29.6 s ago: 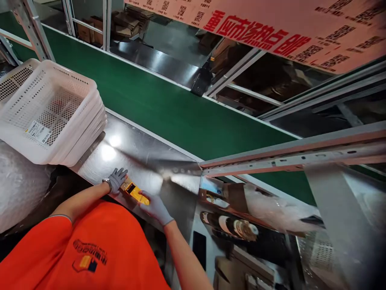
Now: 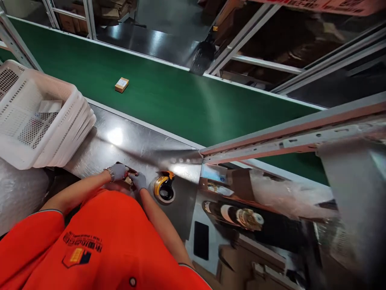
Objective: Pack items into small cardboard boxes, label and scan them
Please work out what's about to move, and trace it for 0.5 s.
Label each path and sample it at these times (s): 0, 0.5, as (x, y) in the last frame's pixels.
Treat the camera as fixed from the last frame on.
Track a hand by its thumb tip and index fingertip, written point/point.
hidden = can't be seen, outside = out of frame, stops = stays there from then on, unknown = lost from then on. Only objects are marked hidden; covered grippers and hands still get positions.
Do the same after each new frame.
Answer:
left hand: (126, 174)/(127, 171) (118, 181)/(117, 174)

